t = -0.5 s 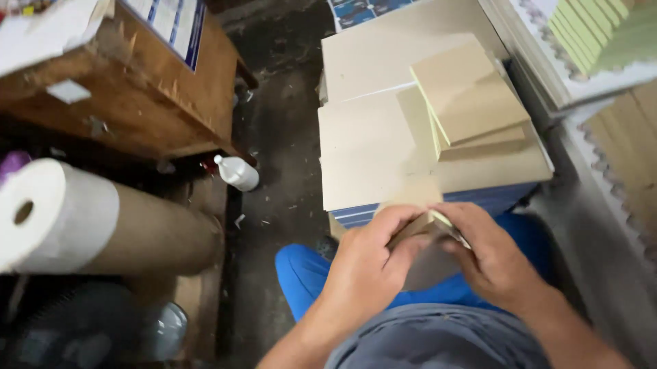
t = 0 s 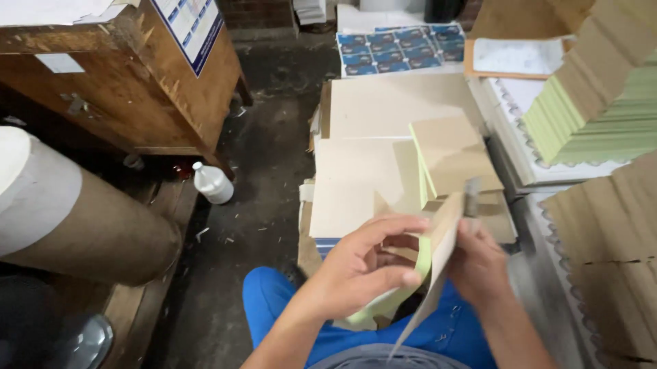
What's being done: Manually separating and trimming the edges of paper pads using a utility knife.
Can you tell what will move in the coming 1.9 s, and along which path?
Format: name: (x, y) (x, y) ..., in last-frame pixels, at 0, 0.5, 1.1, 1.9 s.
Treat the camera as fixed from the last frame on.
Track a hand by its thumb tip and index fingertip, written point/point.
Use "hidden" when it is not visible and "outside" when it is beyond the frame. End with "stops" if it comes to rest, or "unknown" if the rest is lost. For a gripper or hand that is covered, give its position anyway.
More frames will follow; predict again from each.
brown paper pad with green spine: (416, 279) (424, 287) (431, 295) (408, 235)
knife with white handle: (471, 202) hidden hidden (405, 271)
left hand: (414, 282)/(426, 228) (417, 237)/(432, 208) (408, 240)/(415, 230) (377, 248)/(373, 236)
right hand: (466, 224)/(448, 216) (421, 233)/(405, 229) (380, 249)/(375, 245) (417, 294)/(407, 291)

